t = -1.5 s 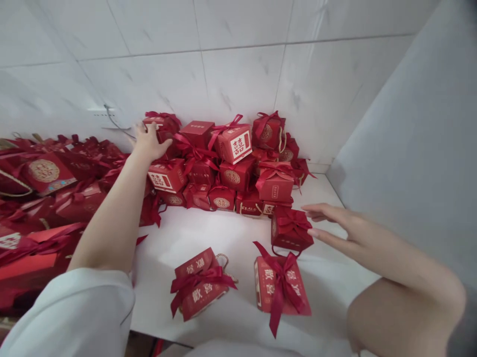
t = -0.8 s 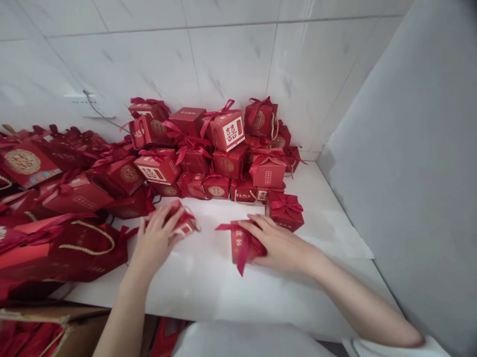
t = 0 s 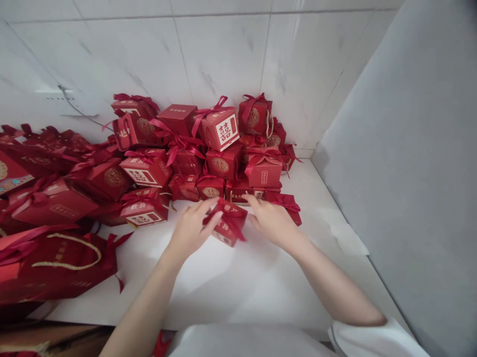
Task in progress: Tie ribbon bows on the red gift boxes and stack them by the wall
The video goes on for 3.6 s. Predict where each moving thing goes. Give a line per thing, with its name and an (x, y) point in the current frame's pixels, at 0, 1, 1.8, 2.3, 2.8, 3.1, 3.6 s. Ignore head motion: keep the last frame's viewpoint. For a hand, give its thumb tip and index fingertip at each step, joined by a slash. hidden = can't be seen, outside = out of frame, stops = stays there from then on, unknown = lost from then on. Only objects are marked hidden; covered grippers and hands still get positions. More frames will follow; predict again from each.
red gift box with white lettering and bow: (227, 222) (222, 214) (216, 224) (209, 229) (224, 232) (226, 231) (236, 235)
large red gift box with gold rope handle: (58, 265) (58, 265) (58, 265) (58, 265) (70, 248) (63, 246) (60, 240)
left hand: (217, 212)/(219, 199) (219, 215)/(214, 195) (211, 226)/(218, 215) (49, 253)/outside (126, 242)/(9, 296) (113, 244)/(19, 282) (110, 236)/(16, 267)
right hand: (253, 215)/(244, 197) (234, 214)/(232, 195) (224, 219)/(221, 203) (204, 218)/(206, 201) (214, 236)/(215, 214) (215, 237)/(213, 215) (226, 240)/(222, 219)

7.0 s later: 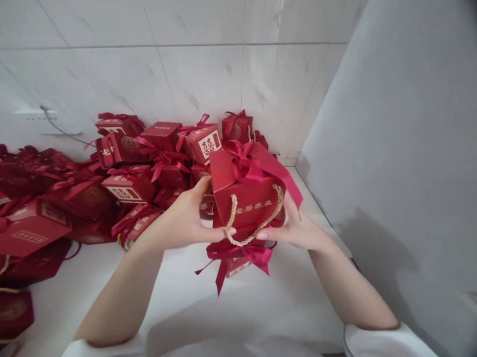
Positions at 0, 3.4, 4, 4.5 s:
red gift box with white lettering and bow: (237, 262) (233, 247) (211, 232) (212, 230)
large red gift box with gold rope handle: (248, 193) (278, 171) stops
left hand: (230, 232)/(230, 188) (233, 266)/(217, 216) (203, 251)/(203, 216) (195, 228)/(206, 224)
right hand: (256, 236)/(256, 177) (261, 243)/(254, 216) (214, 249)/(226, 207) (227, 237)/(232, 210)

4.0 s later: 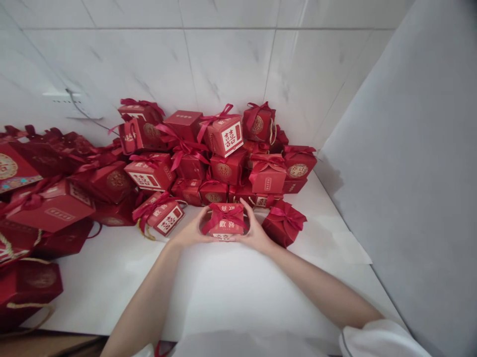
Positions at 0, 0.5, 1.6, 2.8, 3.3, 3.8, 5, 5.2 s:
small dark red gift box with red cord: (284, 223) (284, 223) (284, 223) (284, 223) (284, 223) (284, 223) (284, 223) (248, 242)
left hand: (219, 240)/(217, 206) (212, 217)/(220, 214) unknown
right hand: (230, 239)/(242, 199) (244, 228)/(248, 202) (236, 250)/(236, 251) (233, 250)/(234, 251) (233, 247)/(233, 249) (299, 204)/(292, 191) (284, 220)/(270, 197) (273, 230)/(273, 235)

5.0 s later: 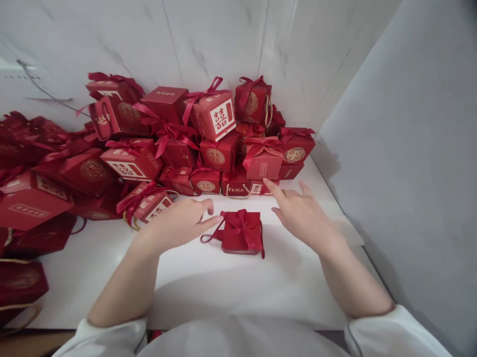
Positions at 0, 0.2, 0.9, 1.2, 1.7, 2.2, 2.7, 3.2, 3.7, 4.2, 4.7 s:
small dark red gift box with red cord: (241, 232) (241, 230) (231, 222) (230, 223) (229, 220) (229, 219) (230, 219) (230, 219) (219, 207) (223, 213) (223, 213)
left hand: (221, 216)/(213, 216) (218, 217)/(217, 213) (211, 220)/(212, 217) (218, 223)/(218, 219) (222, 211)/(210, 213) (218, 218)/(222, 202) (211, 226)/(217, 220) (222, 231)/(224, 208) (208, 217)/(208, 192) (216, 219)/(213, 195) (217, 222)/(211, 196)
right hand: (279, 209)/(265, 185) (268, 219)/(268, 224) (257, 229)/(248, 230) (263, 244)/(245, 217) (258, 239)/(245, 211) (256, 234)/(243, 209) (254, 236)/(244, 209) (253, 235)/(244, 209) (230, 222)/(231, 192) (224, 225)/(230, 192) (222, 230)/(234, 193)

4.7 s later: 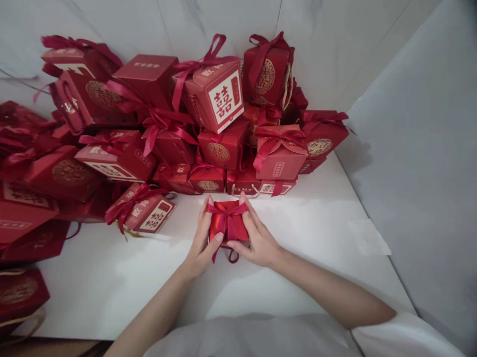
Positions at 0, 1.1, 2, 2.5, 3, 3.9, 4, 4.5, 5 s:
small dark red gift box with red cord: (228, 222) (223, 227) (231, 222) (231, 223) (229, 222) (234, 218) (234, 219) (235, 230) (232, 225)
left hand: (221, 233)/(213, 202) (209, 218)/(215, 201) (223, 230)/(214, 204) (225, 235)/(213, 205) (214, 226)/(209, 203) (229, 243)/(221, 198) (227, 243)/(220, 199) (230, 250)/(226, 204) (230, 250)/(221, 204)
right hand: (228, 243)/(241, 199) (230, 248)/(238, 208) (231, 241)/(245, 199) (234, 243)/(243, 200) (243, 241)/(243, 201) (259, 220)/(243, 196) (260, 219)/(244, 197) (259, 216)/(250, 211) (247, 245)/(252, 199)

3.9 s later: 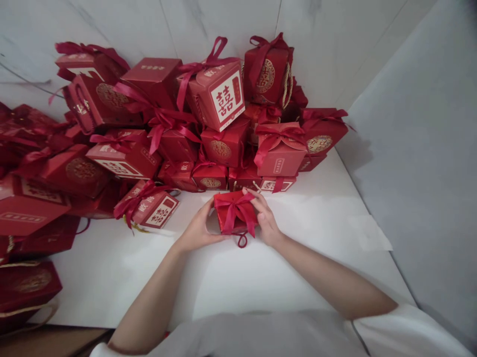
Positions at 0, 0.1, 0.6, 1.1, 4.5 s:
small dark red gift box with red cord: (235, 213) (235, 214) (236, 224) (234, 220) (249, 209)
left hand: (230, 238)/(222, 195) (229, 237)/(222, 195) (231, 244)/(228, 200) (231, 244)/(223, 200) (220, 213)/(213, 192)
right hand: (259, 214)/(244, 192) (260, 213)/(245, 192) (259, 211)/(251, 206) (247, 238)/(252, 195) (262, 210)/(257, 188)

